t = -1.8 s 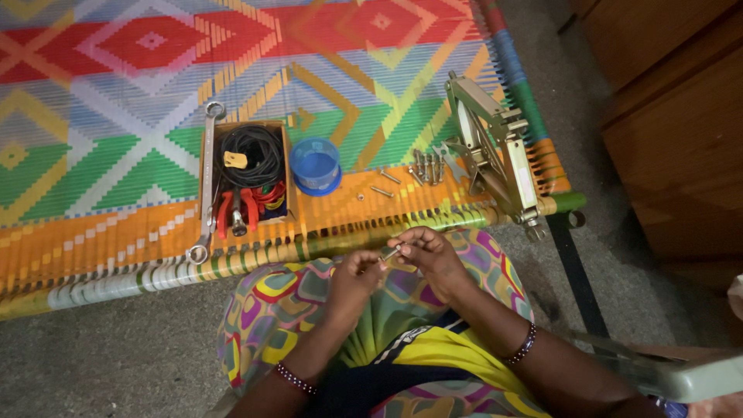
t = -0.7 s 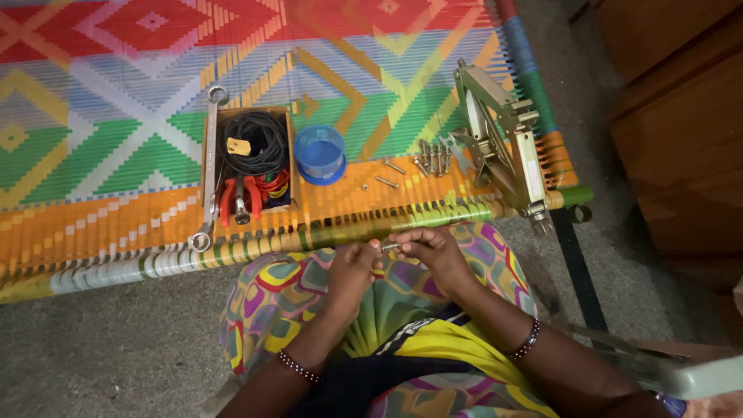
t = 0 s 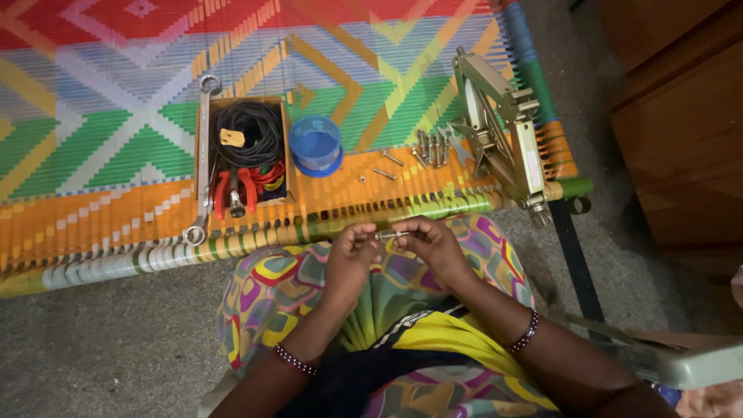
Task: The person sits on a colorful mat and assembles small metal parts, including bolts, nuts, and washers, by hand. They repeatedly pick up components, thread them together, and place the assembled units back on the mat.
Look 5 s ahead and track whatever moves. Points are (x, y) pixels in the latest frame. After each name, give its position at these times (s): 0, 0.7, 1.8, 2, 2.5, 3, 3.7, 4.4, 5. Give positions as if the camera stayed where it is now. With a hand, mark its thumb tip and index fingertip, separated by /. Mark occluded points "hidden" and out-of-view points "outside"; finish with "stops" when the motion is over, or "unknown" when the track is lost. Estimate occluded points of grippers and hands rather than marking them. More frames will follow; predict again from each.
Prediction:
left hand: (374, 242)/(373, 230) (376, 240)/(372, 227) (376, 238)/(379, 242) (379, 242)/(378, 235) (375, 237)/(381, 248) (378, 243)/(384, 231) (383, 247)/(383, 240) stops

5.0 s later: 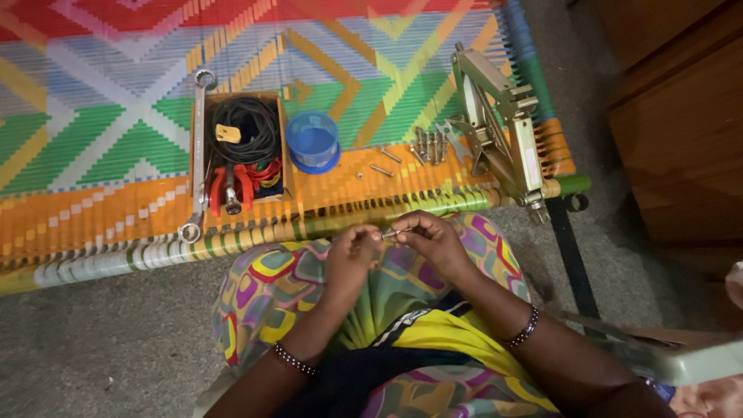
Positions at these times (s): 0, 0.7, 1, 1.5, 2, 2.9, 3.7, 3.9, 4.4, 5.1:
left hand: (375, 237)/(377, 234) (371, 244)/(373, 237) (358, 237)/(363, 235) (367, 244)/(374, 250) (372, 245)/(373, 235) (369, 247)/(373, 239) (380, 244)/(378, 234) (381, 242)/(379, 235) (374, 238)/(372, 236) (378, 242)/(376, 230)

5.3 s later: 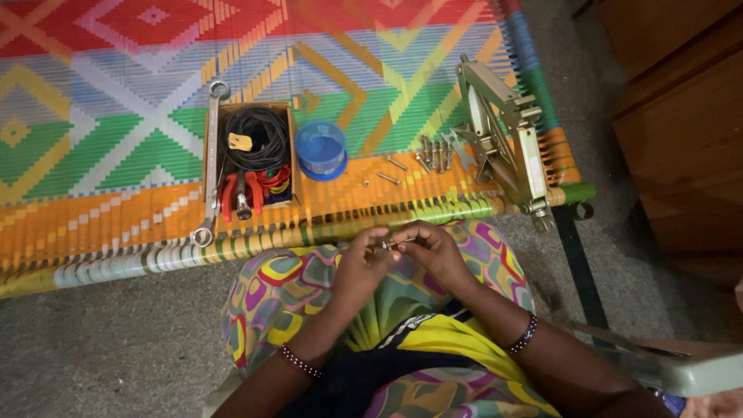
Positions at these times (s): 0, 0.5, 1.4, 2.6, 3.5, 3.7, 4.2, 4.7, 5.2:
left hand: (399, 254)/(389, 230) (391, 252)/(385, 233) (394, 253)/(383, 237) (385, 249)/(383, 243) (380, 244)/(384, 247) (384, 250)/(385, 241) (375, 239)/(375, 237) (385, 246)/(387, 245) (379, 240)/(381, 245)

